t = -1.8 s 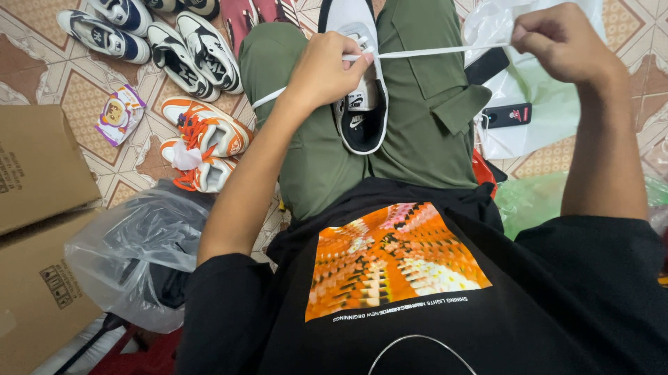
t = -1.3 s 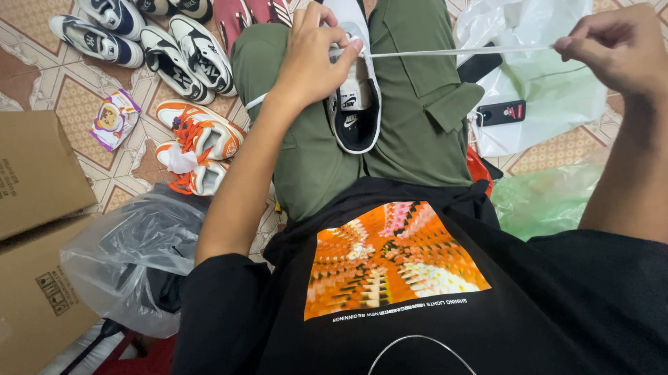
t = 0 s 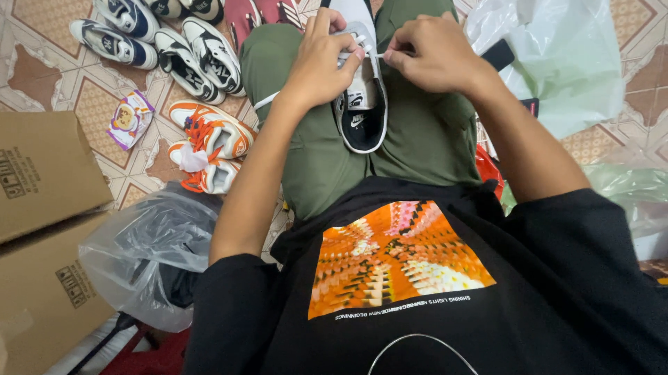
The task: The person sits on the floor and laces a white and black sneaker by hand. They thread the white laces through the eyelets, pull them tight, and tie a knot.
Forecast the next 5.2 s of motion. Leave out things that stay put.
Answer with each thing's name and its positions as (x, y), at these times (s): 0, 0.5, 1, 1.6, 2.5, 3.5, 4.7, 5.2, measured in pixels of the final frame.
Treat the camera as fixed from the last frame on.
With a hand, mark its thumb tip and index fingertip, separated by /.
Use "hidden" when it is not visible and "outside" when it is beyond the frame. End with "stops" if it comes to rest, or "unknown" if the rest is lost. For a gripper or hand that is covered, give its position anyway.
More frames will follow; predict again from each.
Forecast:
white shoelace: (372, 54) (370, 51) (383, 53) (394, 52) (364, 50) (361, 49) (361, 45) (367, 46)
left hand: (362, 52)/(353, 60) (365, 54)/(352, 58) (344, 83)/(345, 63) (348, 82)/(349, 70) (357, 59)/(350, 50) (340, 45)/(340, 53) (355, 56)/(365, 53) (352, 56)/(362, 55)
right hand: (386, 56)/(392, 58) (388, 41)/(400, 58) (432, 52)/(437, 66) (515, 34)/(495, 54) (382, 53)/(379, 38) (372, 51)/(380, 57) (379, 42)/(384, 48) (374, 45)/(374, 44)

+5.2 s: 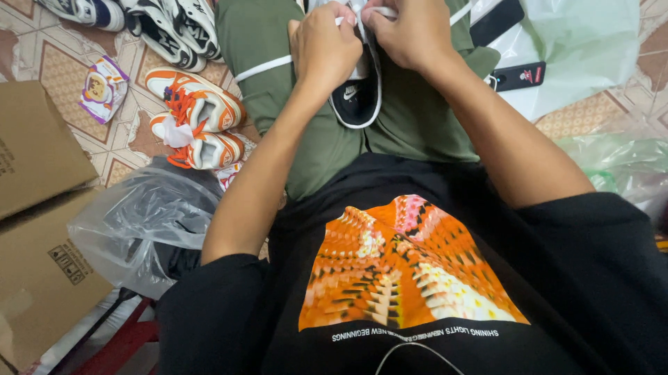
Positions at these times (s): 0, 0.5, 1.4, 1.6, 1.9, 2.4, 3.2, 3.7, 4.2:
white and black sneaker: (358, 47) (364, 59) (356, 55) (356, 55) (357, 54) (348, 49) (343, 46) stops
white shoelace: (360, 15) (363, 18) (377, 17) (378, 18) (377, 20) (380, 27) hidden hidden hidden
left hand: (343, 28)/(355, 26) (359, 17)/(345, 14) (356, 10)/(350, 23) (356, 12)/(350, 17) (352, 16)/(341, 17) (346, 64)/(326, 28) (343, 93)/(343, 69) (344, 75)/(352, 65) (349, 84)/(362, 75)

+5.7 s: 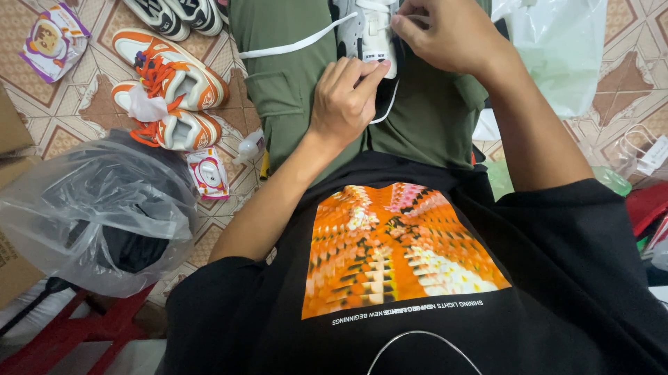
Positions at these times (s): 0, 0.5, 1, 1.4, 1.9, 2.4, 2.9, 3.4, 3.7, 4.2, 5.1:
white and black sneaker: (371, 40) (367, 43) (367, 42) (366, 42) (367, 45) (358, 45) (362, 46) (357, 46) (352, 48) (347, 48) (363, 45)
white shoelace: (376, 7) (376, 9) (374, 11) (372, 9) (370, 13) (365, 15) (369, 14) (367, 17) (361, 22) (359, 23) (319, 86)
left hand: (368, 70)/(386, 64) (367, 71)/(387, 66) (371, 67)/(386, 65) (367, 67)/(387, 65) (370, 71)/(390, 69) (374, 73)/(388, 77) (378, 73)/(392, 71) (372, 77)/(390, 82) (378, 77)/(390, 83) (386, 80)/(386, 88) (383, 83)/(395, 83)
right hand: (397, 22)/(405, 35) (403, 24)/(416, 32) (389, 34)/(394, 38) (403, 28)/(418, 35) (380, 38)/(383, 36) (381, 32)/(384, 27) (391, 35)/(393, 33) (373, 42)/(377, 33) (389, 37)/(396, 48) (388, 37)/(391, 40) (59, 287)/(52, 266)

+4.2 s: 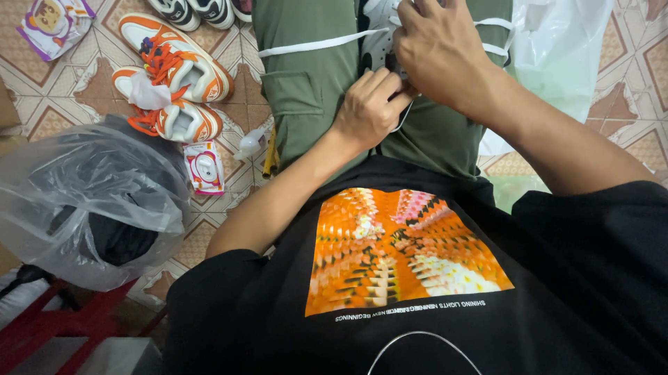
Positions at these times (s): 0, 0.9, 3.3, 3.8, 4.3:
white and black sneaker: (382, 50) (394, 49) (417, 62) stops
white shoelace: (384, 29) (351, 85) (649, 44) outside outside
left hand: (409, 86)/(407, 94) (404, 89)/(416, 90) (601, 55)/(580, 65) outside unknown
right hand: (411, 45)/(414, 49) (76, 268)/(66, 246) unknown

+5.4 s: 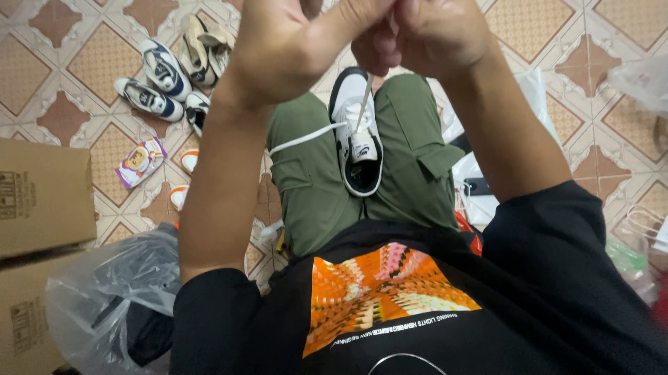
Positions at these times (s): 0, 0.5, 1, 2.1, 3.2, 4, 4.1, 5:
white shoelace: (364, 104) (395, 112) (407, 116) (348, 134) (322, 131) (318, 134) (334, 130) (324, 129)
left hand: outside/(378, 27) (342, 73)/(339, 91) (348, 134)/(340, 142) (341, 144)/(344, 142) (263, 120)/(270, 119) (291, 138)/(295, 124) (336, 141)/(335, 133) (298, 122)/(301, 130)

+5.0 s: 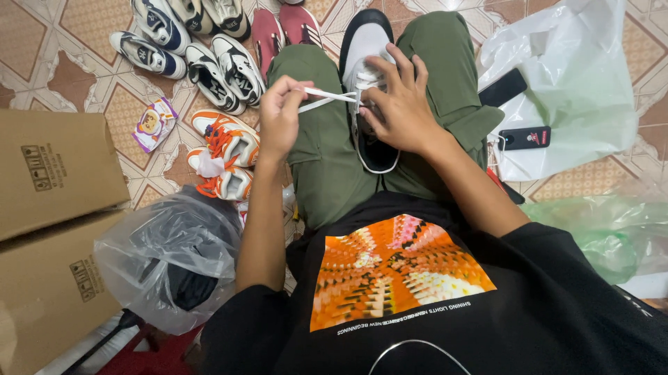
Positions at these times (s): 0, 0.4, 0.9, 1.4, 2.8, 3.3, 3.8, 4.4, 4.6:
white shoelace: (332, 96) (328, 100) (322, 111) (322, 108) (307, 130) (295, 167) (272, 171) (345, 109) (346, 100)
left hand: (300, 90)/(305, 99) (288, 103)/(289, 114) (287, 135)/(285, 153) (289, 106)/(283, 91) (181, 177)/(212, 187) (62, 304)/(58, 295) (13, 374)/outside (364, 91)/(363, 93) (362, 93)/(359, 99)
right hand: (362, 112)/(368, 103) (365, 108)/(372, 95) (383, 140)/(381, 107) (383, 131)/(380, 115) (387, 126)/(388, 119) (389, 126)/(391, 119) (391, 126)/(391, 119) (392, 120)/(381, 114) (392, 121)/(382, 114)

